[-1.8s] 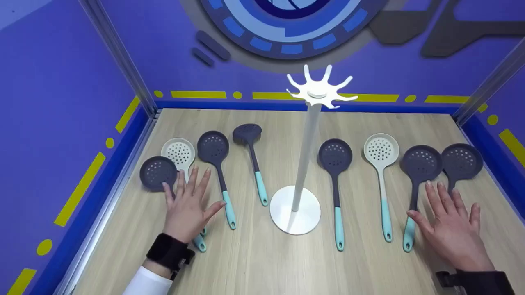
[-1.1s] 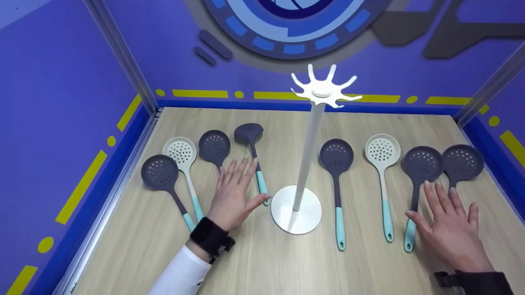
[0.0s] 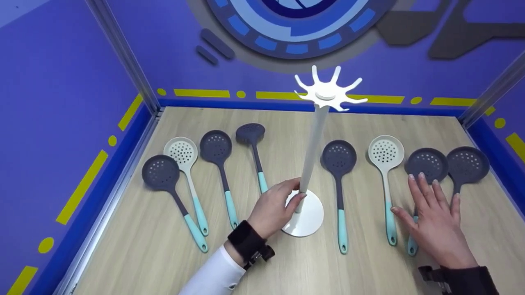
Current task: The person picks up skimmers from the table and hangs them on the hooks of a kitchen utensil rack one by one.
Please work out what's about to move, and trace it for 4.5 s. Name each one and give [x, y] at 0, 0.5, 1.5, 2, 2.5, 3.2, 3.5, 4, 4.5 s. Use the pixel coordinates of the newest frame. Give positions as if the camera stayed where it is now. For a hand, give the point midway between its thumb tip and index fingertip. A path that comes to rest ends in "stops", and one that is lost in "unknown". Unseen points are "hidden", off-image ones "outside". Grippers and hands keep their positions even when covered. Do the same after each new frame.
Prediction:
white utensil rack: [313, 149] [313, 149] [314, 143] [310, 132] stops
left hand: [307, 191] [307, 192] [309, 187] [307, 175] stops

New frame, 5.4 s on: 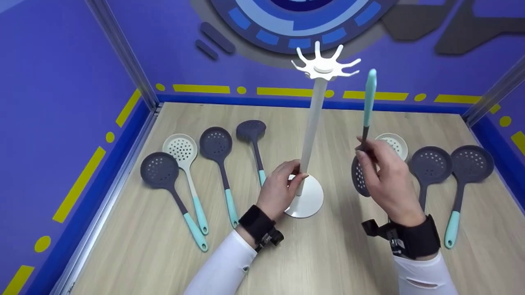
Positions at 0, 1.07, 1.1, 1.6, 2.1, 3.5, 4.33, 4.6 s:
dark gray skimmer with teal handle: [364, 142] [365, 138] [365, 138] [358, 139] [351, 142] [337, 142] [334, 139] [328, 140]
right hand: [360, 150] [364, 148] [364, 148] [358, 150] [348, 156] [336, 157] stops

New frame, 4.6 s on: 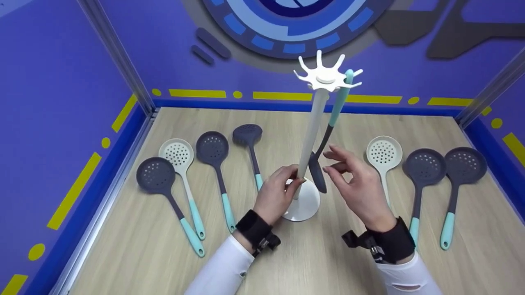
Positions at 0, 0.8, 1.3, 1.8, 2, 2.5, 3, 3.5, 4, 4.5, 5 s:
white skimmer with teal handle: [383, 175] [383, 175] [383, 175] [383, 175] [383, 175] [383, 175] [383, 175] [383, 175] [371, 177] [370, 177] [368, 170]
right hand: [330, 161] [342, 157] [366, 149] [386, 146] [388, 147] [392, 163] [388, 175] [384, 182] [383, 183] [381, 185] [383, 176]

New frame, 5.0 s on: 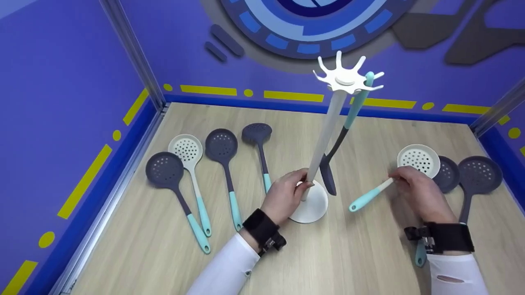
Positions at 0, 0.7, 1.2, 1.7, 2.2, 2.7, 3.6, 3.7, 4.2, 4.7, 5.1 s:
white skimmer with teal handle: [396, 176] [402, 162] [410, 153] [411, 149] [400, 147] [397, 146] [394, 146] [394, 146] [393, 145] [389, 146] [383, 148]
right hand: [394, 182] [397, 167] [405, 156] [409, 150] [400, 154] [397, 155] [393, 155] [393, 155] [392, 155] [389, 156] [382, 158]

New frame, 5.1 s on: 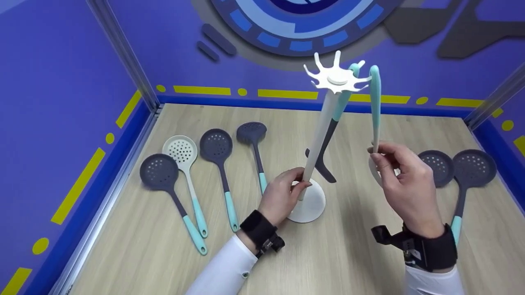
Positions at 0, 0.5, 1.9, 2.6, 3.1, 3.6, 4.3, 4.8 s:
white skimmer with teal handle: [376, 145] [368, 147] [343, 156] [336, 153] stops
right hand: [375, 155] [366, 159] [341, 169] [335, 167] [335, 167] [334, 167] [335, 168] [340, 164]

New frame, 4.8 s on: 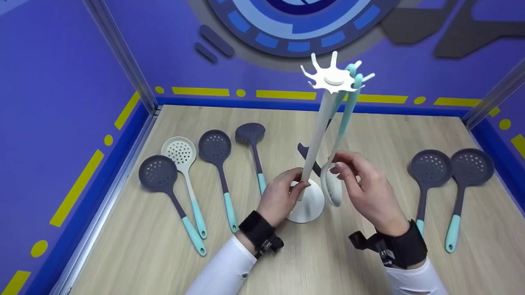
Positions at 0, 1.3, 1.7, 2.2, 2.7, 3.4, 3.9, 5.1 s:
right hand: [338, 164] [354, 154] [362, 151] [371, 154] [392, 161] [417, 182] [418, 192] [417, 191]

